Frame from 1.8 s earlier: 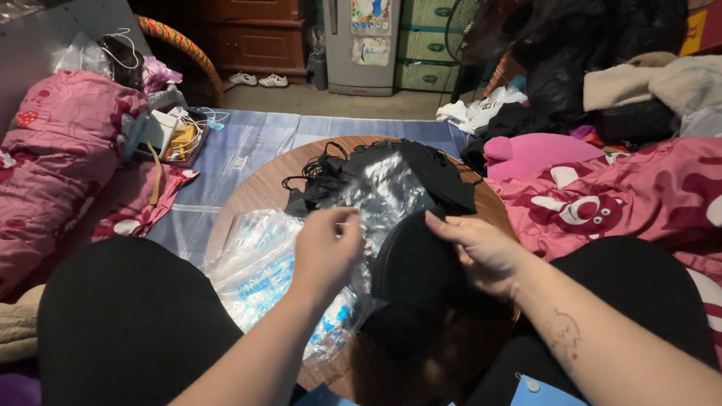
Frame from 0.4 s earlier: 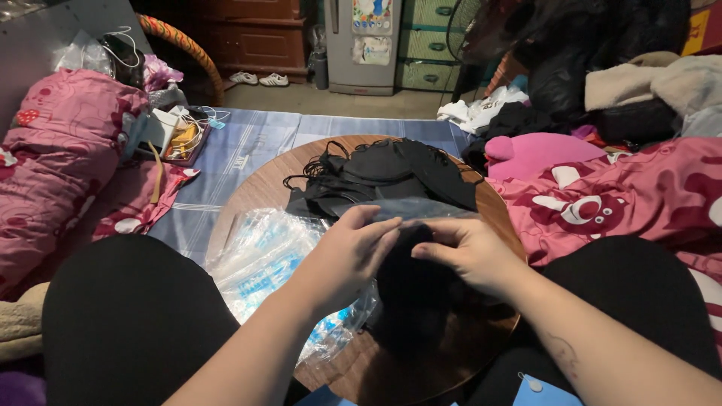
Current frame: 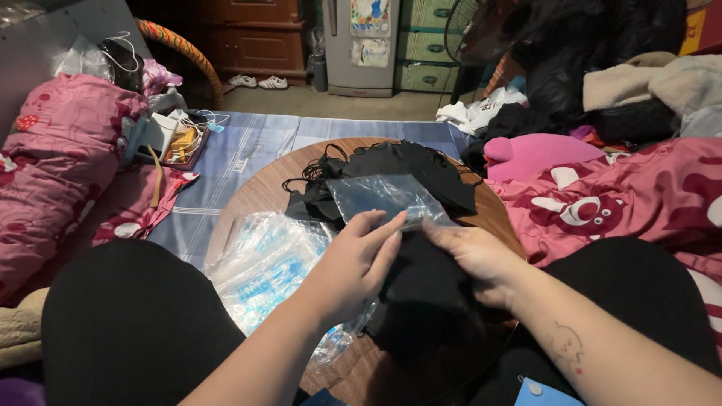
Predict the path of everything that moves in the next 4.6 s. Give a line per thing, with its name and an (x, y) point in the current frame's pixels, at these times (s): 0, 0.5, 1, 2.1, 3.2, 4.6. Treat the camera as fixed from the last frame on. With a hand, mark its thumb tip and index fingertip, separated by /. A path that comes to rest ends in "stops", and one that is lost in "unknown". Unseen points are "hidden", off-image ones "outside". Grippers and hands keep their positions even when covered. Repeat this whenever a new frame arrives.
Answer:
clear plastic bag: (386, 205) (382, 203) (387, 215) (415, 230) (435, 257) (403, 226)
stack of black face masks: (423, 274) (427, 258) (429, 258) (415, 244) (419, 257) (409, 246)
left hand: (396, 241)/(408, 213) (402, 248)/(412, 216) (415, 247)/(420, 219) (473, 295)/(474, 259) (420, 253)/(397, 257) (407, 234)/(394, 231)
right hand: (425, 227)/(419, 236) (438, 226)/(428, 232) (433, 227)/(420, 228) (445, 230)/(443, 221) (404, 245)/(418, 242) (427, 222)/(427, 221)

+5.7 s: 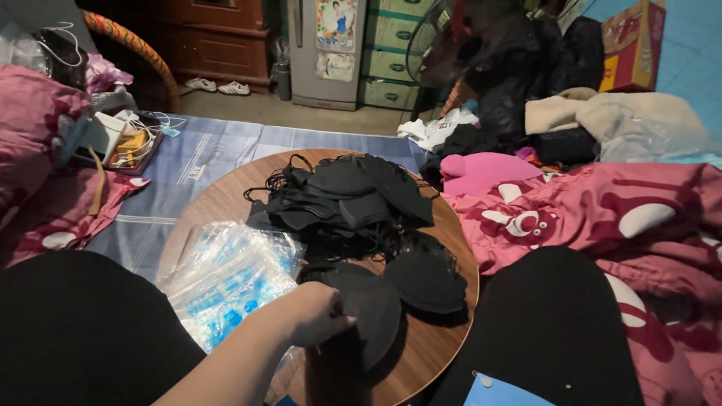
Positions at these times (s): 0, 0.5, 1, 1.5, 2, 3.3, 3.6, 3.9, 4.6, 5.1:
stack of black face masks: (363, 310) (365, 313) (364, 312) (364, 314) (364, 311) (357, 309) (357, 308) (364, 292) (335, 250) (296, 216)
left hand: (346, 324)/(333, 324) (347, 326)/(337, 329) (347, 328)/(334, 328) (345, 329)/(335, 329) (345, 328)/(332, 332) (338, 325)/(330, 329) (338, 323)/(331, 328) (350, 267)/(329, 282) (320, 256)/(326, 250) (287, 216)/(307, 230)

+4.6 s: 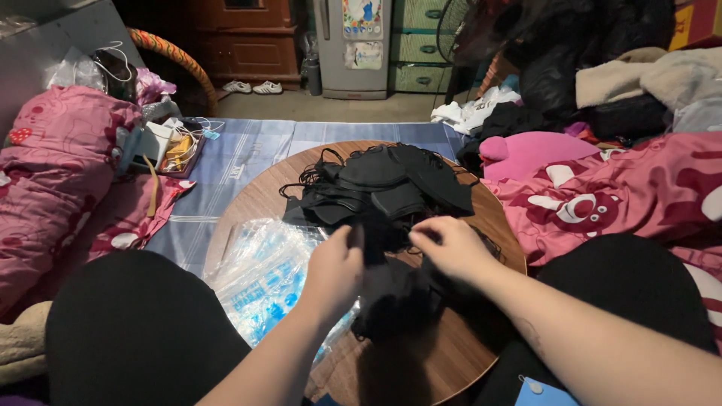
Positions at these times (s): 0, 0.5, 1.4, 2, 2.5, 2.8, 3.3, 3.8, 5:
stack of black face masks: (372, 242) (332, 209) (328, 202) (312, 202) (302, 204) (302, 201) (323, 196) (325, 203) (302, 217)
bunch of black face masks: (378, 180) (378, 180) (386, 162) (375, 194) (409, 288) (426, 315) stops
bunch of black face masks: (435, 178) (435, 178) (435, 178) (435, 178) (435, 178) (435, 178) (402, 155) (408, 138) (386, 246)
left hand: (357, 248)/(364, 243) (323, 209)/(344, 222) (319, 201)/(343, 216) (303, 201)/(328, 215) (296, 205)/(320, 213) (294, 202)/(318, 215) (314, 198)/(343, 215) (313, 202)/(338, 218) (295, 221)/(319, 229)
right hand: (414, 240)/(416, 231) (398, 235)/(398, 176) (431, 188)/(397, 157) (422, 217)/(397, 194) (456, 323)/(418, 259) (414, 203)/(416, 179) (421, 193)/(399, 154) (451, 155)/(433, 128) (445, 268)/(402, 236)

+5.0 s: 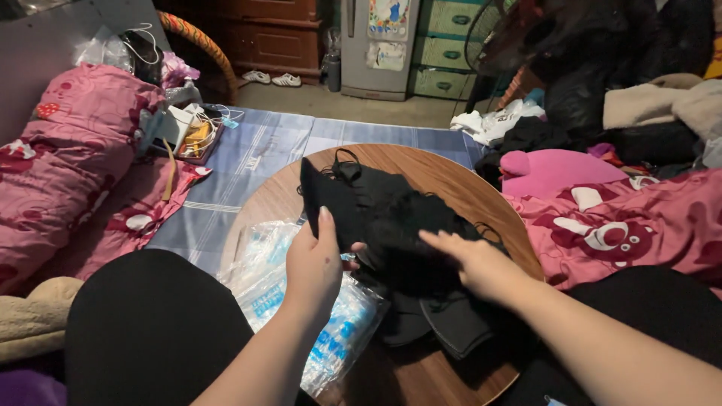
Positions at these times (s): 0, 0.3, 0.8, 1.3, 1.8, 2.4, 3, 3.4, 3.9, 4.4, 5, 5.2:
stack of black face masks: (328, 205) (335, 206) (337, 208) (341, 214) (348, 218) (378, 233) (368, 219) (394, 239) (402, 241) (402, 244) (393, 239) (358, 227)
bunch of black face masks: (415, 239) (425, 226) (419, 227) (420, 233) stops
black face mask: hidden hidden hidden (422, 220) (424, 216) (417, 245) (416, 223) (415, 241) (420, 247) (420, 248) (402, 242) hidden
left hand: (322, 208)/(343, 218) (327, 209)/(350, 223) (328, 209)/(350, 224) (333, 213)/(355, 230) (340, 214)/(358, 236) (381, 228)/(397, 266) (373, 223)/(397, 246) (406, 241)/(417, 267) (412, 249)/(425, 283) (410, 245)/(426, 290) (409, 237)/(413, 266) (352, 215)/(365, 243)
right hand: (467, 265)/(424, 230) (475, 227)/(461, 191) (442, 252)/(429, 208) (420, 244)/(423, 240) (458, 198)/(453, 198) (440, 227)/(433, 227) (441, 220)/(445, 214) (427, 226)/(426, 213) (433, 222)/(425, 220) (431, 224)/(422, 222) (415, 239)/(424, 232) (424, 239)/(428, 243)

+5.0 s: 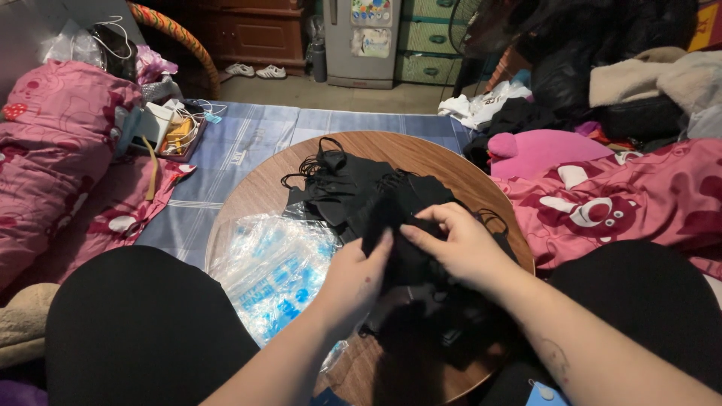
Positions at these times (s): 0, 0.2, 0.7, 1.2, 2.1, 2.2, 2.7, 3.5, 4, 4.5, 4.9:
stack of black face masks: (386, 235) (352, 222) (333, 215) (339, 214) (345, 214) (344, 214) (350, 220) (392, 245) (369, 234) (384, 240) (388, 239)
black face mask: hidden hidden hidden hidden hidden hidden (456, 236) (427, 249) (407, 227) (402, 242) (405, 242)
left hand: (402, 231)/(406, 260) (345, 211)/(358, 238) (329, 210)/(346, 233) (339, 212)/(354, 236) (352, 213)/(362, 238) (352, 214)/(362, 238) (355, 219)/(367, 245) (402, 251)/(410, 273) (352, 215)/(398, 246) (392, 223)/(415, 252) (395, 239)/(408, 260)
right hand: (407, 234)/(416, 227) (417, 235)/(421, 239) (418, 255)/(414, 240) (430, 245)/(435, 229) (458, 276)/(454, 247) (459, 277)/(454, 252) (431, 244)/(448, 237) (441, 196)/(444, 214) (437, 206)/(435, 201) (414, 220)/(413, 217) (415, 222)/(414, 217)

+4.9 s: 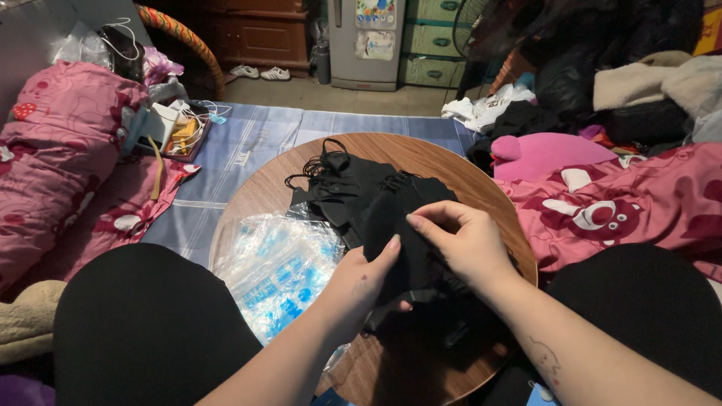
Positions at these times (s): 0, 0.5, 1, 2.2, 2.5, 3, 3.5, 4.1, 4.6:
stack of black face masks: (389, 239) (395, 257) (372, 232) (360, 229) (359, 228) (363, 234) (389, 243) (392, 243) (398, 264)
black face mask: hidden hidden hidden (462, 251) (456, 216) (450, 176) (406, 239) (408, 243) hidden
left hand: (397, 239)/(409, 260) (406, 261)/(404, 273) (369, 213)/(377, 248) (360, 213)/(374, 243) (358, 211)/(374, 243) (366, 216)/(380, 252) (366, 215)/(414, 258) (403, 243)/(411, 266) (408, 260)/(407, 286)
right hand: (417, 223)/(416, 218) (399, 233)/(383, 202) (420, 242)/(415, 215) (472, 239)/(472, 226) (481, 212)/(464, 196) (471, 184)/(468, 180) (413, 233)/(414, 216) (414, 236)/(409, 217) (399, 242)/(387, 221)

